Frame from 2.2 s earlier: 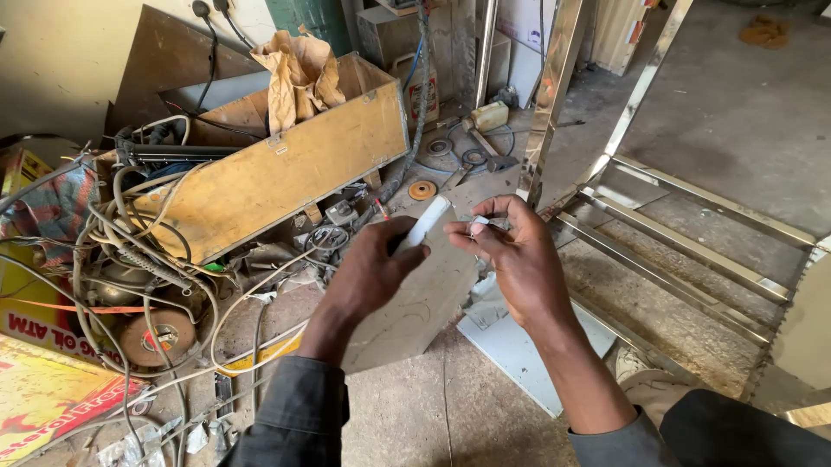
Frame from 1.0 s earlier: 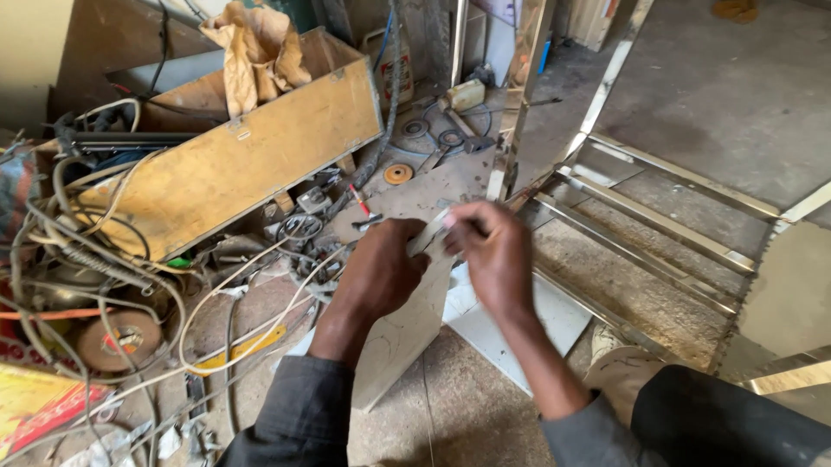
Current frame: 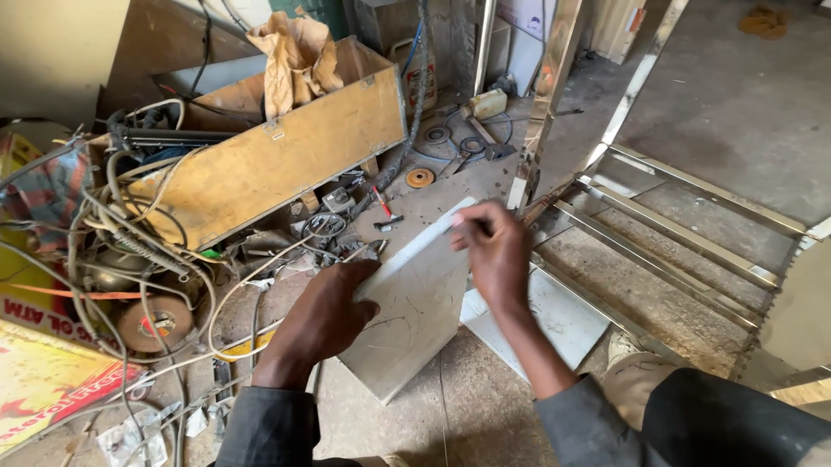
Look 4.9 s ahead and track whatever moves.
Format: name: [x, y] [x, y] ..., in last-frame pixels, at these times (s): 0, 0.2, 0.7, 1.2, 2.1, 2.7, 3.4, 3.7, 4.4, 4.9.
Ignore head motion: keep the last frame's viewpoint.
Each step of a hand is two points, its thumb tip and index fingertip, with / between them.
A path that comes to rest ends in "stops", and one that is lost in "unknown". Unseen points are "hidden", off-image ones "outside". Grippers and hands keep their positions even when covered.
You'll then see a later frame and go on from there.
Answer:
white film-covered metal panel: [408, 305] [408, 300] [410, 303] [390, 303] [385, 312] [405, 274] [399, 307] [414, 303] [477, 298] [494, 299]
left hand: [372, 307]/[386, 267] [372, 307]/[386, 269] [373, 303]/[387, 267] [325, 329]/[336, 285] [331, 333]/[346, 301] [346, 326]/[357, 290] [351, 320]/[365, 290] [389, 280]/[399, 260] [480, 268]/[492, 261] [502, 273]/[511, 265]
right hand: [461, 224]/[458, 220] [437, 237]/[435, 235] [450, 224]/[448, 220] [426, 229]/[427, 228] [384, 276]/[378, 274] [335, 309]/[334, 306] [390, 264]/[394, 259] [419, 244]/[405, 245] [471, 250]/[473, 254] [492, 249]/[490, 248]

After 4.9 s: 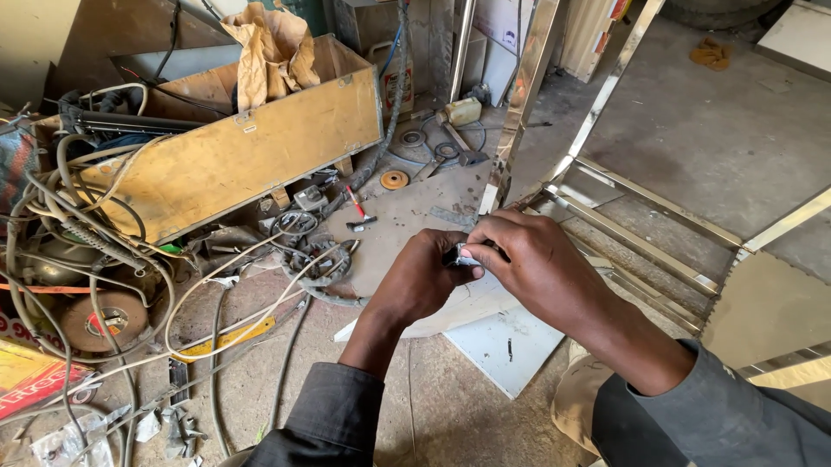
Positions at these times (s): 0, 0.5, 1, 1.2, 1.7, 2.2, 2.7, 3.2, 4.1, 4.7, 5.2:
white film-covered metal panel: [467, 298] [471, 297] [471, 296] [473, 294] [473, 297] [472, 298] [479, 296] [475, 288] [478, 290] [475, 284] [481, 282]
left hand: [476, 273]/[484, 266] [478, 275]/[485, 267] [480, 275]/[486, 266] [480, 272]/[484, 267] [482, 273]/[489, 269] [482, 274]/[489, 266] [488, 277]/[494, 272] [478, 270]/[483, 259] [485, 271]/[489, 265] [475, 267]/[478, 254] [489, 269]/[488, 248]
right hand: [468, 249]/[466, 248] [470, 248]/[469, 248] [474, 245]/[471, 250] [470, 250]/[469, 249] [480, 260]/[483, 262] [475, 250]/[484, 254] [479, 255]/[479, 259] [496, 247]/[486, 240] [492, 253]/[491, 250] [482, 248]/[483, 246] [485, 246]/[494, 258]

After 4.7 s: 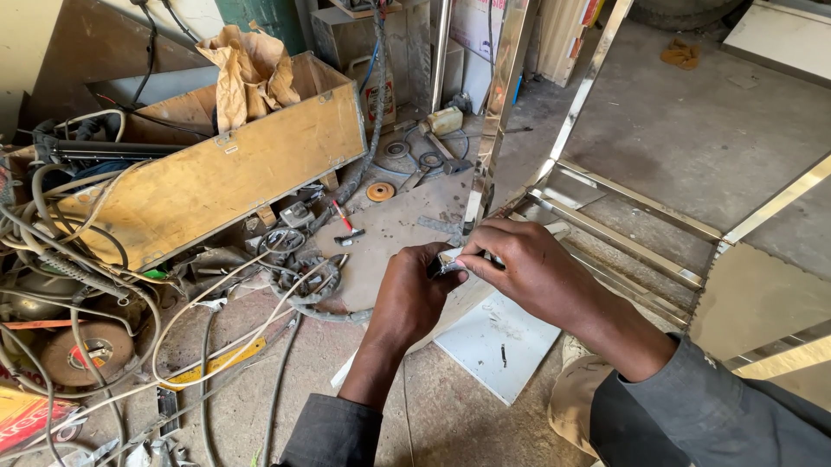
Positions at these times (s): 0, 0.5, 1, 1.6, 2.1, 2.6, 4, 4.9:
white film-covered metal panel: [460, 296] [465, 294] [470, 288] stops
left hand: [459, 278]/[462, 265] [473, 279]/[471, 258] [476, 279]/[466, 253] [479, 276]/[465, 252] [481, 275]/[466, 249] [475, 277]/[462, 251] [486, 283]/[473, 259] [488, 286]/[478, 261]
right hand: [463, 260]/[464, 259] [465, 258]/[475, 270] [472, 254]/[477, 276] [470, 256]/[477, 271] [477, 258]/[468, 260] [482, 255]/[468, 255] [478, 259]/[469, 264] [473, 261]/[475, 265]

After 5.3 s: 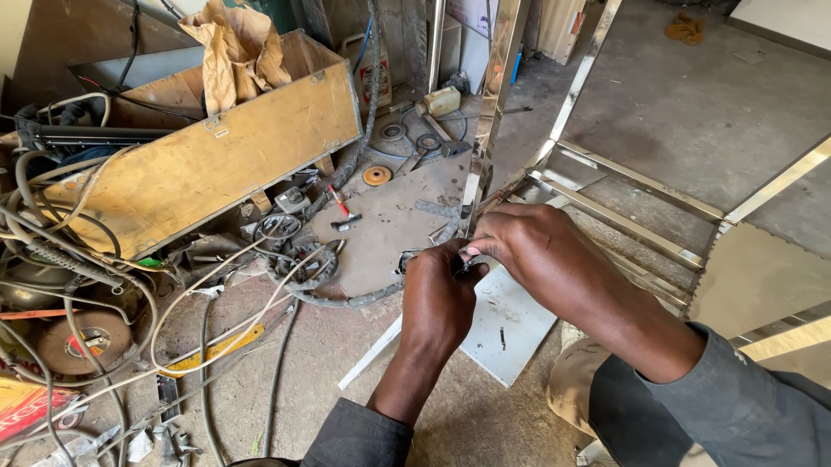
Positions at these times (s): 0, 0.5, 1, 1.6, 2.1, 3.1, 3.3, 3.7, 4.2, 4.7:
left hand: [485, 270]/[477, 245] [484, 268]/[475, 245] [487, 273]/[478, 249] [487, 273]/[480, 251] [489, 272]/[481, 255] [493, 273]/[485, 265] [493, 273]/[485, 264] [493, 270]/[485, 259] stops
right hand: [469, 244]/[473, 253] [468, 242]/[479, 254] [470, 243]/[479, 253] [468, 245]/[478, 255] [472, 242]/[482, 257] [471, 240]/[481, 255] [473, 240]/[484, 259] [487, 245]/[476, 248] [489, 245]/[489, 256] [493, 250]/[486, 251]

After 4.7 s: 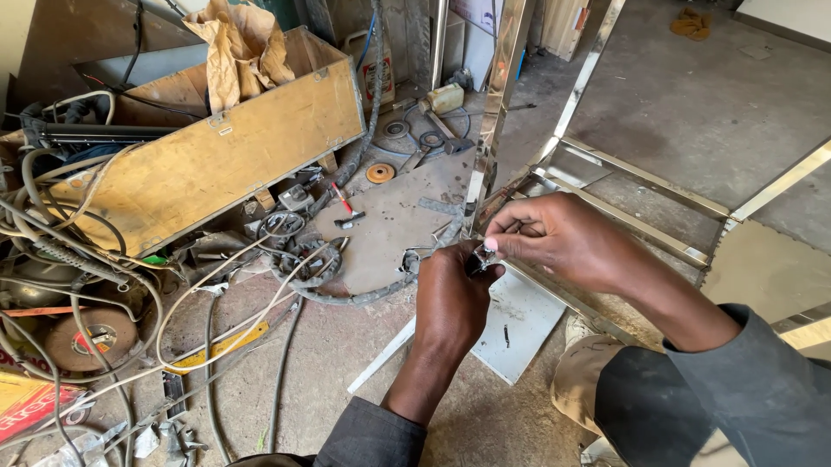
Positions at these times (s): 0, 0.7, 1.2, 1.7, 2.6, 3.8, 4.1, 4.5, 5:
left hand: [501, 269]/[494, 252] [497, 267]/[486, 246] [498, 267]/[482, 243] [495, 267]/[480, 243] [493, 261]/[489, 240] [499, 264]/[493, 243] stops
right hand: [497, 247]/[490, 248] [500, 232]/[499, 241] [503, 248]/[503, 250] [531, 219]/[519, 213] [505, 238]/[488, 234] [501, 230]/[489, 231] [497, 232]/[489, 237] [499, 232]/[493, 241] [496, 237]/[510, 246]

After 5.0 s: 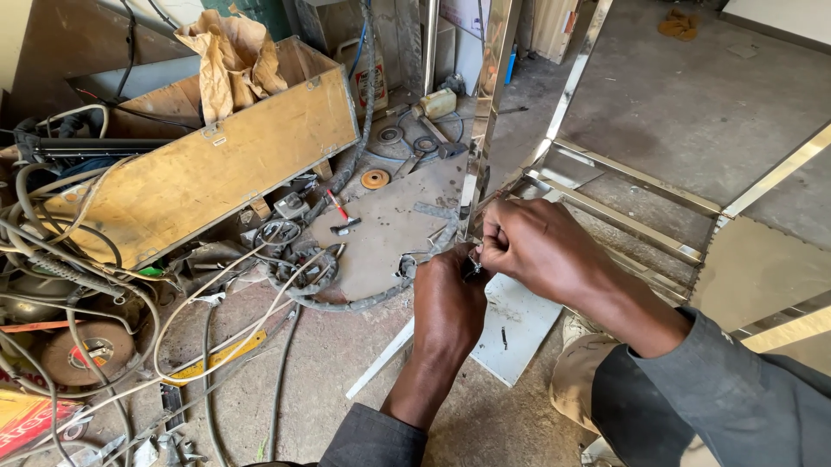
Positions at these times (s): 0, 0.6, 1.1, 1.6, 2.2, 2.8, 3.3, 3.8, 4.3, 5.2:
white film-covered metal panel: [473, 275] [471, 275] [467, 274] [463, 290] [470, 285] [464, 285] [463, 286] [465, 286] stops
left hand: [490, 269]/[486, 249] [491, 267]/[483, 246] [469, 256]/[466, 243] [469, 254]/[465, 233] [454, 240]/[451, 230] [445, 223]/[440, 226] [460, 229]/[455, 231] [458, 230]/[451, 236] [464, 230]/[456, 234] [475, 234]/[463, 240]
right hand: [486, 241]/[500, 250] [493, 246]/[496, 248] [506, 231]/[484, 207] [476, 232]/[463, 233] [496, 223]/[494, 225] [472, 234]/[466, 221] [485, 243]/[495, 241] [477, 233]/[471, 230] [498, 247]/[492, 238] [497, 241]/[499, 240]

